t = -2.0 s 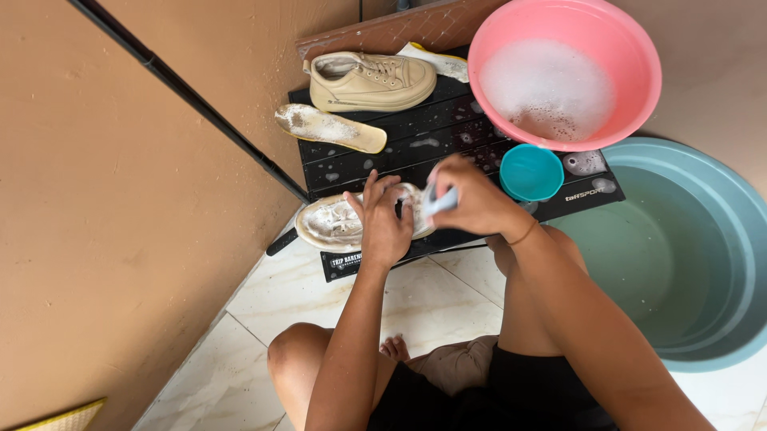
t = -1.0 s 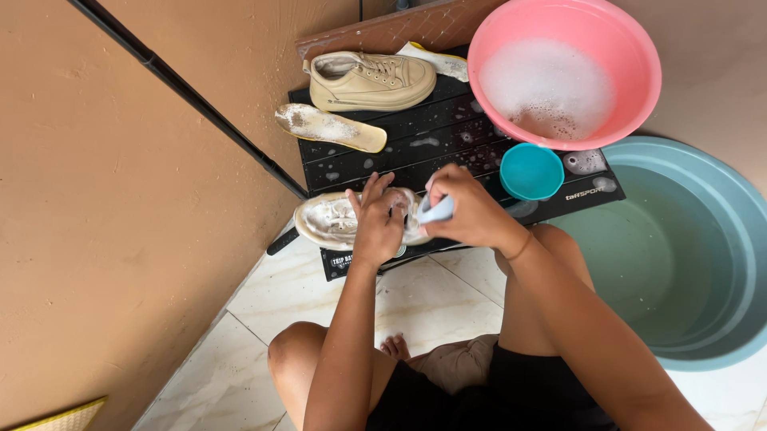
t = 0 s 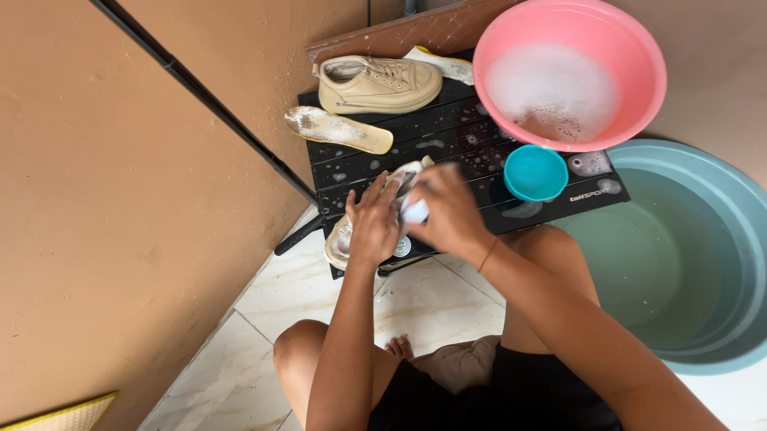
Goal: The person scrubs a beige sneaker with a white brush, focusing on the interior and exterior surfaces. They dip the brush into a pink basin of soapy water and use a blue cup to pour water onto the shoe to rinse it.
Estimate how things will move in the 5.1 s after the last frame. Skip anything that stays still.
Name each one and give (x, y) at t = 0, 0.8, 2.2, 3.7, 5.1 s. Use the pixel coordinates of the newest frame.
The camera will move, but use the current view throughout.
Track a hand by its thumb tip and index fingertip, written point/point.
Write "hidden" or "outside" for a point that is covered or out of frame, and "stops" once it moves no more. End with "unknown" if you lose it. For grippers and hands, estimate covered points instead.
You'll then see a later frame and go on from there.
soapy beige sneaker: (376, 213) (392, 193) (399, 187) stops
white scrub brush: (415, 212) (436, 194) (427, 224) (430, 206) (440, 209)
left hand: (391, 205)/(400, 182) (386, 225)/(398, 217) (402, 223)/(396, 210) (407, 235)/(410, 215) (398, 248)/(408, 233)
right hand: (407, 220)/(414, 204) (422, 197)/(429, 189) (418, 236)/(427, 219) (416, 221)/(434, 202) (423, 224)/(439, 204)

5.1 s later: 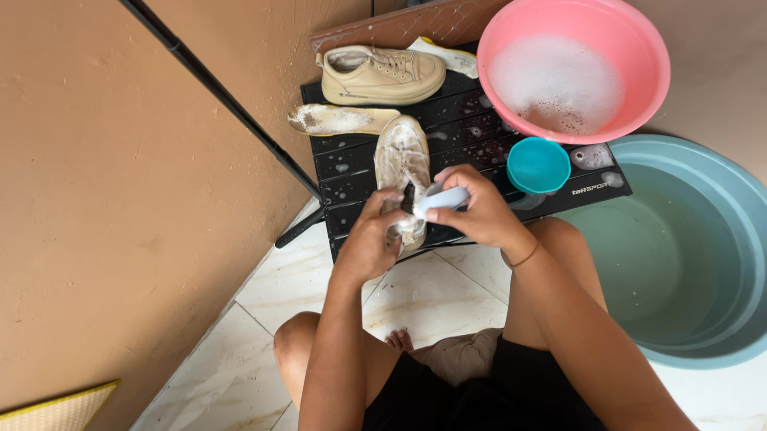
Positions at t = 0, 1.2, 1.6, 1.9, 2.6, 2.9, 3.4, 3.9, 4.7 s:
white scrub brush: (442, 201) (459, 179) (464, 179) (464, 179) (464, 179) (464, 179) (464, 179) (464, 179) (448, 162)
left hand: (401, 239)/(411, 223) (437, 165)/(436, 145) (425, 176)/(440, 163) (436, 168)/(439, 156) (435, 167)/(436, 161) (436, 170)/(437, 161) (435, 167)/(436, 162) (423, 167)/(414, 144) (403, 200)/(388, 175)
right hand: (426, 215)/(443, 195) (448, 167)/(453, 156) (385, 244)/(394, 247) (348, 285)/(359, 283) (296, 352)/(308, 360) (296, 363)/(303, 357) (299, 361)/(298, 359) (373, 243)/(371, 255) (435, 171)/(443, 151)

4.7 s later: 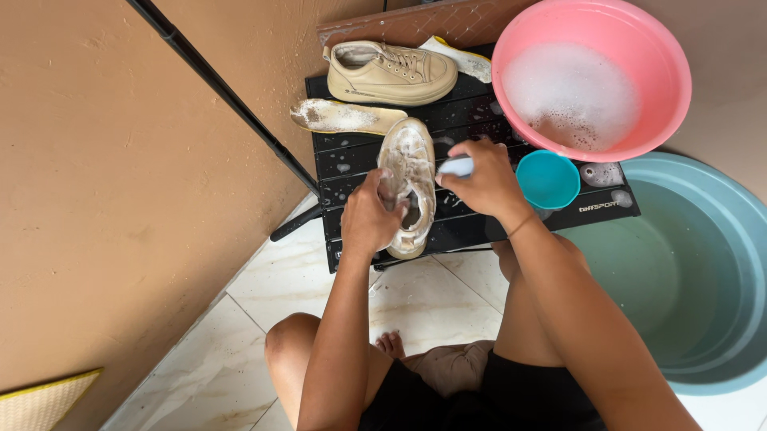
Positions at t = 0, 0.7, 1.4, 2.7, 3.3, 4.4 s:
white scrub brush: (454, 169) (433, 180) (430, 212) (423, 209) (422, 192) (408, 216)
left hand: (405, 206)/(391, 179) (378, 197)/(384, 189) (420, 248)/(387, 186) (407, 253)/(392, 189) (427, 241)/(398, 185) (428, 235)/(400, 187)
right hand: (441, 178)/(450, 157) (422, 197)/(422, 170) (420, 236)/(415, 202) (406, 228)/(412, 195) (412, 212)/(426, 182) (393, 238)/(402, 192)

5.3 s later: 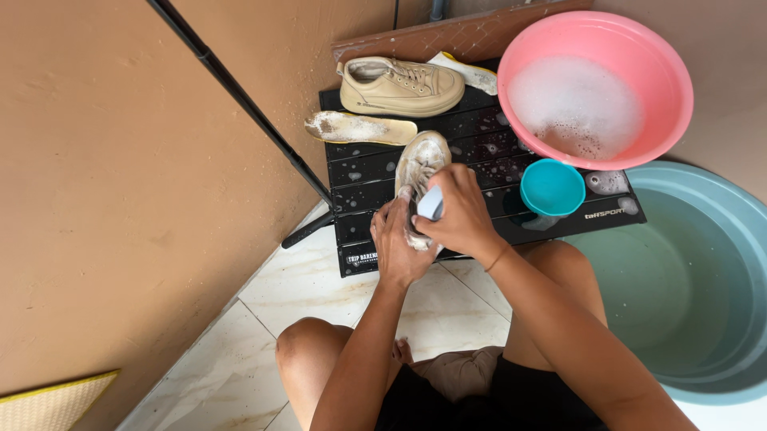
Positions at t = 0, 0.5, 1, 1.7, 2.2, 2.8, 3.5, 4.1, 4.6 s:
white scrub brush: (429, 204) (431, 200) (466, 162) (484, 160) stops
blue plastic cup: (552, 188) (552, 188) (552, 188) (547, 186) (519, 196) (456, 204) (473, 210) (467, 210) (463, 166)
left hand: (434, 240)/(405, 190) (435, 240)/(405, 191) (435, 236)/(404, 190) (436, 228)/(421, 206) (437, 239)/(426, 199) (437, 220)/(432, 217) (438, 238)/(435, 204) (419, 208)/(411, 182) (410, 194)/(426, 177)
right hand: (418, 222)/(432, 191) (420, 220)/(432, 188) (448, 174)/(473, 151) (525, 217)/(560, 190) (515, 226)/(532, 187) (465, 242)/(469, 204) (474, 243)/(484, 212) (464, 244)/(480, 203) (454, 198)/(484, 155)

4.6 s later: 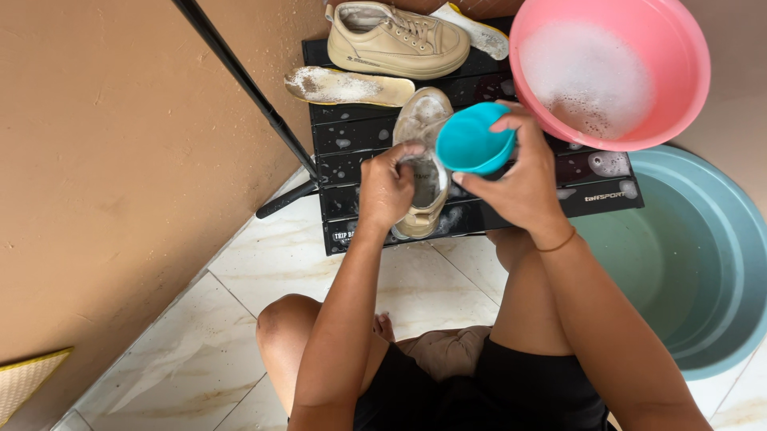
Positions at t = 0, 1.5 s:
blue plastic cup: (476, 139) (480, 177)
left hand: (407, 167)/(426, 148) (402, 175)/(405, 154)
right hand: (459, 174)/(499, 127) (469, 216)/(492, 133)

